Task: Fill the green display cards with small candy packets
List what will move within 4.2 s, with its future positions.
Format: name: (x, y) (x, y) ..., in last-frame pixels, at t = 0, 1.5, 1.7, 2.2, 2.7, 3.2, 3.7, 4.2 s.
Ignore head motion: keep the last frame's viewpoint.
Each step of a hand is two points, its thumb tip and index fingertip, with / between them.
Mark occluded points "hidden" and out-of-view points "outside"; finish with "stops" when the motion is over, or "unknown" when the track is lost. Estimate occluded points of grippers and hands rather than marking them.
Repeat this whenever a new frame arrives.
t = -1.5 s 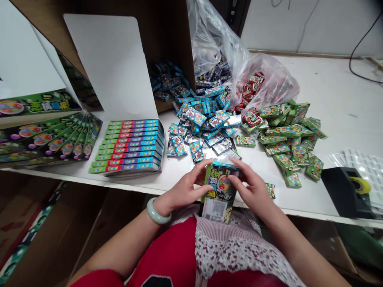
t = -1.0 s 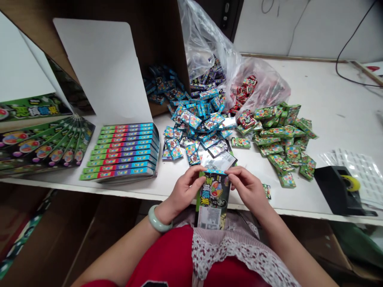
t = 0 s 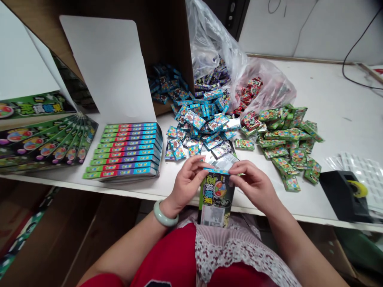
left hand: (208, 172)/(210, 165) (215, 179)/(218, 172) (218, 180)/(217, 179) (219, 178)/(219, 170) (223, 180)/(218, 173) (225, 180)/(221, 176) (226, 179)/(223, 176) (226, 176)/(223, 176)
right hand: (231, 178)/(231, 175) (226, 166)/(225, 169) (225, 166)/(226, 168) (227, 162)/(227, 167) (227, 164)/(229, 167) (227, 169)/(232, 172) (234, 173)/(234, 172) (231, 173)/(235, 174)

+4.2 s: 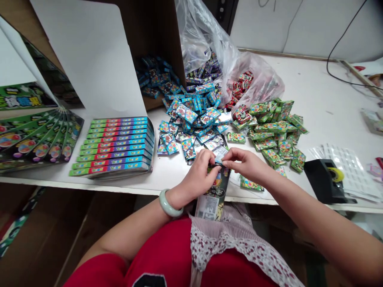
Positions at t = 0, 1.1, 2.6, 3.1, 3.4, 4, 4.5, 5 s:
left hand: (217, 167)/(214, 166) (217, 165)/(214, 163) (210, 165)/(213, 166) (211, 162)/(215, 166) (206, 160)/(207, 161) stops
right hand: (222, 163)/(226, 164) (227, 170)/(222, 169) (224, 169)/(222, 169) (226, 171)/(218, 166) (225, 170)/(215, 168) (219, 169)/(213, 161) (221, 168)/(215, 165) (222, 171)/(210, 168)

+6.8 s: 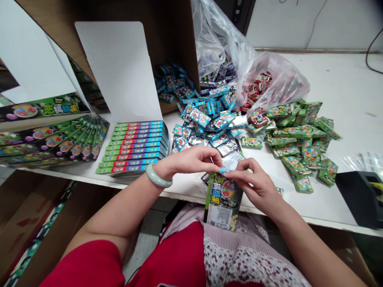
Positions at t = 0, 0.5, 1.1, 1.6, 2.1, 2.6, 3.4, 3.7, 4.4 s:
filled green and black candy display pack: (223, 202) (222, 202) (221, 205) (222, 203) (224, 202) (222, 203) (223, 199) (224, 194) (228, 194)
left hand: (221, 171)/(221, 169) (220, 171)/(218, 174) (221, 173)/(219, 178) (218, 171)/(219, 173) (219, 174)/(223, 170) (217, 178)/(220, 170) (215, 181)/(219, 174) (216, 172)/(217, 171) (223, 170)/(223, 168)
right hand: (238, 179)/(225, 175) (235, 178)/(226, 170) (226, 177)/(222, 172) (227, 176)/(222, 172) (232, 176)/(225, 172) (231, 178)/(225, 174) (236, 185)/(234, 181) (252, 172)/(248, 164) (271, 165)/(270, 170)

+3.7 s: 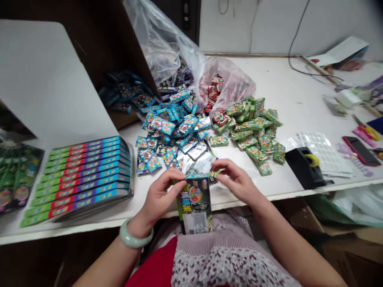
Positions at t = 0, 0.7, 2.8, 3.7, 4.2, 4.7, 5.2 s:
filled green and black candy display pack: (195, 204) (199, 202) hidden (50, 169) (81, 174) hidden hidden
empty green and black display card: (203, 164) (203, 164) (203, 164) (203, 164) (203, 164) (198, 178) (198, 178)
left hand: (185, 183)/(185, 181) (191, 179)/(191, 177) (63, 182)/(71, 174) (56, 190)/(61, 185) (52, 176)/(51, 175) (96, 190)/(101, 176) (197, 189)/(193, 168)
right hand: (219, 173)/(215, 166) (236, 161)/(237, 165) unknown

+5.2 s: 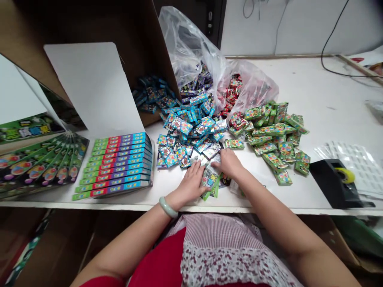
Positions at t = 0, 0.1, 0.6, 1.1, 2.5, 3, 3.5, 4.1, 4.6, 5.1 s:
empty green and black display card: (211, 151) (211, 151) (200, 153) (198, 163) (210, 168) (208, 171) (209, 169) (206, 170) (207, 162) (207, 179)
empty green and black display card: (210, 179) (210, 181) (205, 185) (204, 185) (212, 187) stops
left hand: (208, 190)/(206, 169) (208, 188)/(206, 166) (203, 178)/(201, 165) (200, 177)/(198, 165) (199, 158)/(202, 156) (199, 160)/(205, 157) (204, 172)/(206, 159) (201, 163)/(204, 160) (199, 171)/(199, 173) (201, 164)/(202, 161)
right hand: (212, 166)/(220, 156) (212, 166)/(219, 156) (207, 155)/(209, 153) (183, 136)/(181, 125) (230, 150)/(225, 143) (223, 164)/(219, 159) (220, 163)/(214, 164) (215, 169)/(211, 163) (205, 179)/(205, 173) (215, 181)/(216, 171)

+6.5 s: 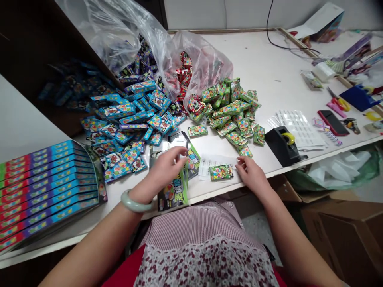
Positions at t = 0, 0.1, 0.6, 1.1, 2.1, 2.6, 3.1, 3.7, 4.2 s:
white sheet of round stickers: (217, 167) (217, 167) (225, 159) (215, 143) (196, 169) (196, 171) (189, 176) (189, 186) (186, 189)
left hand: (185, 157)/(187, 152) (201, 163)/(204, 157) (208, 155)/(209, 150) (198, 140)/(196, 135) (182, 151)/(179, 153) (181, 155)/(178, 153) (185, 158)/(187, 156) (183, 158)/(184, 157) (184, 159)/(184, 160)
right hand: (237, 165)/(235, 159) (237, 165)/(237, 156) (238, 151)/(243, 142) (233, 137)/(235, 131) (219, 152)/(221, 159) (217, 154)/(221, 162) (206, 166)/(207, 155) (206, 162)/(208, 164) (204, 163)/(208, 168)

